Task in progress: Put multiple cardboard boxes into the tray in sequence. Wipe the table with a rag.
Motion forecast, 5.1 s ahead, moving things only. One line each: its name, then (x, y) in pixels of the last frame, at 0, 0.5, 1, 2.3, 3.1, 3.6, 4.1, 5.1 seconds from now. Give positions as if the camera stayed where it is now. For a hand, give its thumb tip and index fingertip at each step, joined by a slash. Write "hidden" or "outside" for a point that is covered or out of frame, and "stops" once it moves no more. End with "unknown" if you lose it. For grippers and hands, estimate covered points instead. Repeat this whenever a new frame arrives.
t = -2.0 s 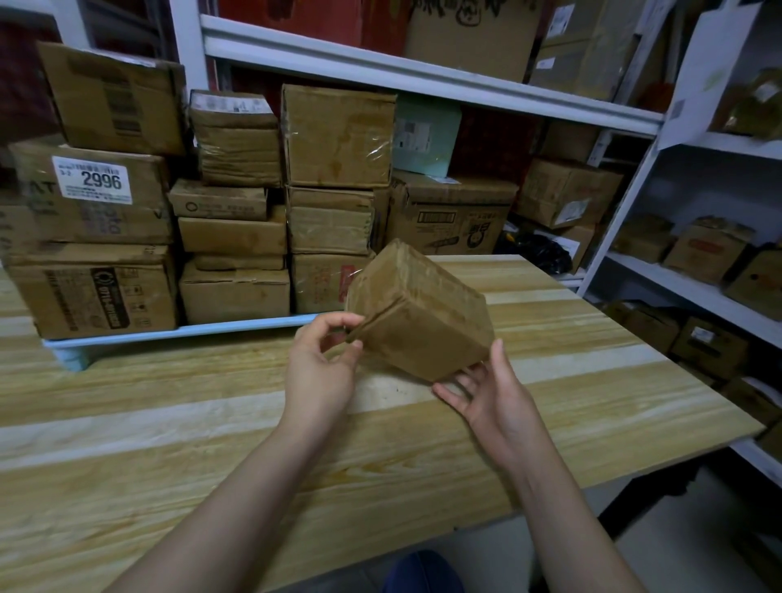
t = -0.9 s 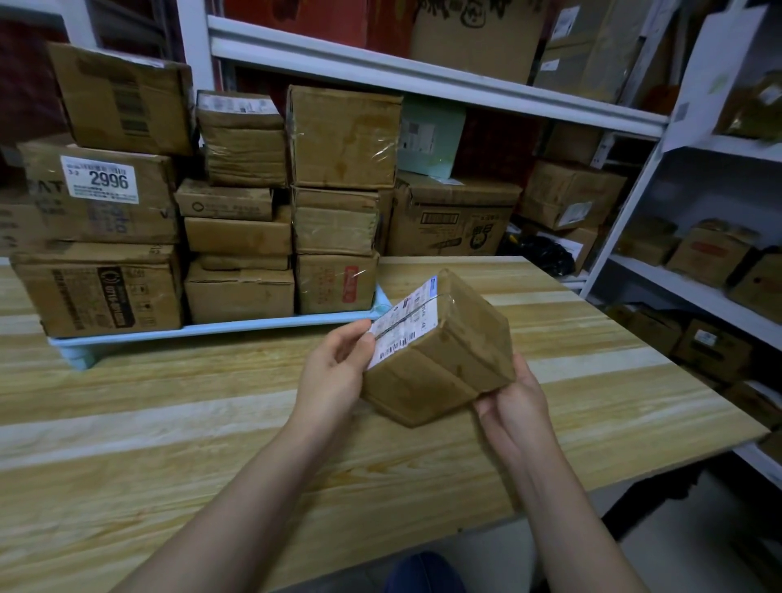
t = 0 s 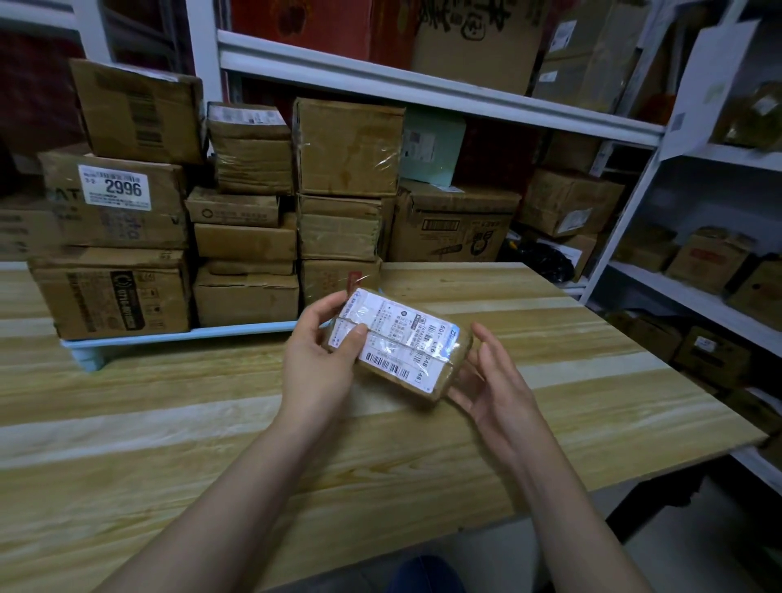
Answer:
small cardboard box with white and blue shipping label: (401, 342) (380, 338) (345, 236) (250, 52) (259, 64) stops
dark brown rag: hidden hidden outside outside outside outside outside (76, 313)
left hand: (360, 326)/(351, 295) (343, 317)/(325, 281) (267, 338)/(244, 320) (203, 339)/(203, 325) (207, 339)/(205, 325) (125, 359)/(135, 332) outside outside
right hand: (471, 347)/(465, 324) (424, 375)/(439, 332) (342, 290)/(404, 238) (171, 14)/outside (195, 53)/(292, 4) (146, 339)/(135, 369) outside (2, 301)/(69, 286)

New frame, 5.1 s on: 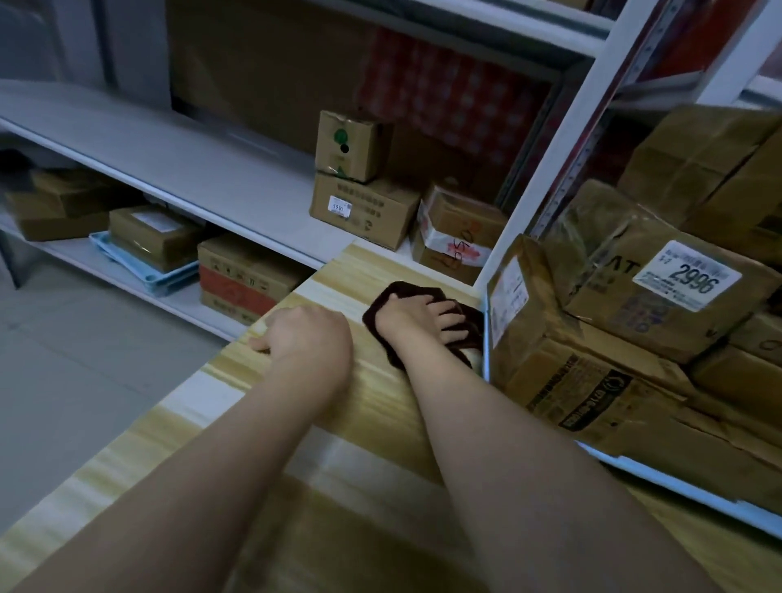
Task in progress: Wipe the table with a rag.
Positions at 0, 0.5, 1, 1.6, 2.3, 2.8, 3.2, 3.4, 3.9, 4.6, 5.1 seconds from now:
dark brown rag: (424, 324) (423, 296) (430, 356) (375, 464) outside outside outside outside outside outside outside
left hand: (309, 344)/(307, 326) (304, 329)/(307, 323) (316, 358)/(306, 320) (272, 482)/(251, 406) (593, 575)/(556, 500) (599, 557)/(578, 483) outside outside outside outside outside
right hand: (394, 297)/(433, 299) (398, 290)/(427, 284) (400, 340)/(426, 329) (302, 415)/(310, 374) (564, 533)/(544, 494) outside/(595, 538) outside outside outside outside outside

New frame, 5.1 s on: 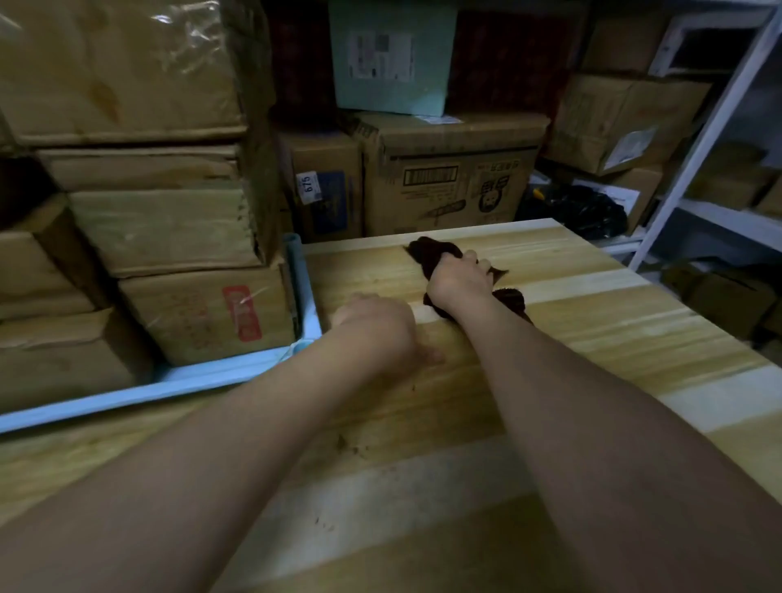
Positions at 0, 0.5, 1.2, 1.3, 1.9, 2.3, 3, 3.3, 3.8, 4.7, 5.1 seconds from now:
dark brown rag: (462, 281) (487, 252) (653, 306) (611, 307) (721, 416) outside (302, 539) (273, 561) (285, 569) (316, 530) (332, 528)
left hand: (448, 351)/(390, 325) (479, 333)/(397, 286) (475, 329)/(436, 293) (453, 330)/(424, 301) (533, 474)/(483, 402) (525, 526)/(480, 452) (220, 500)/(229, 414) (140, 539)/(180, 469) (150, 576)/(141, 539) (187, 481)/(200, 469) (207, 506)/(259, 496)
right hand: (437, 285)/(445, 263) (471, 264)/(484, 244) (606, 308)/(637, 289) (577, 309)/(579, 294) (684, 428)/(677, 386) (689, 491)/(690, 459) outside/(213, 555) (219, 583)/(252, 458) (345, 441)/(349, 456) (399, 534)/(460, 425) (522, 385)/(539, 348)

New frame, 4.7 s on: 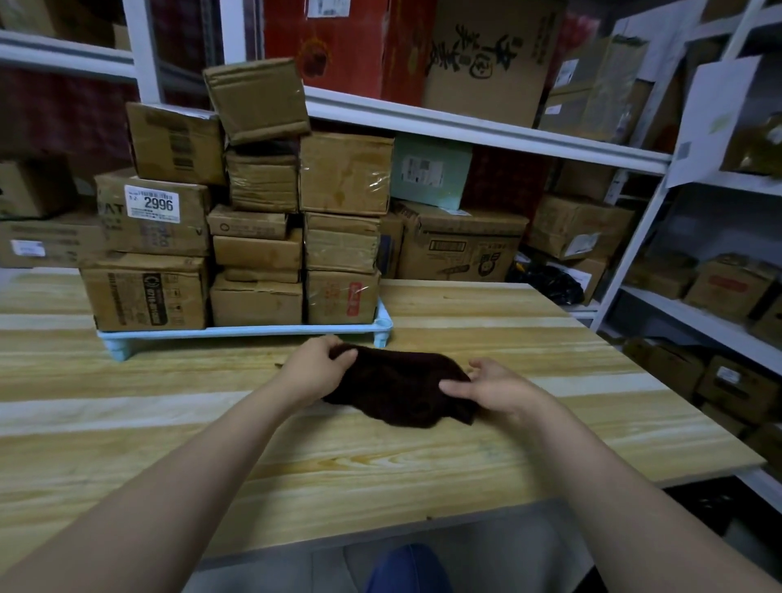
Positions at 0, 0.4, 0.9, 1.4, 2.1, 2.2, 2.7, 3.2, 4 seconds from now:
dark brown rag: (397, 386) (408, 379) (403, 396) (439, 328) (417, 360) (414, 358) (424, 373) (421, 397) (358, 300)
left hand: (355, 345)/(349, 350) (394, 323)/(381, 357) (374, 361)/(351, 341) (345, 270)/(345, 264) (423, 309)/(425, 298) (420, 303)/(429, 295) (389, 355)/(393, 338) (398, 394)/(374, 384) (314, 299)/(319, 287)
right hand: (437, 385)/(464, 361) (494, 332)/(503, 322) (500, 381)/(523, 349) (537, 301)/(539, 313) (447, 305)/(442, 297) (442, 352)/(434, 312) (463, 375)/(462, 364) (441, 388)/(450, 390) (382, 297)/(401, 290)

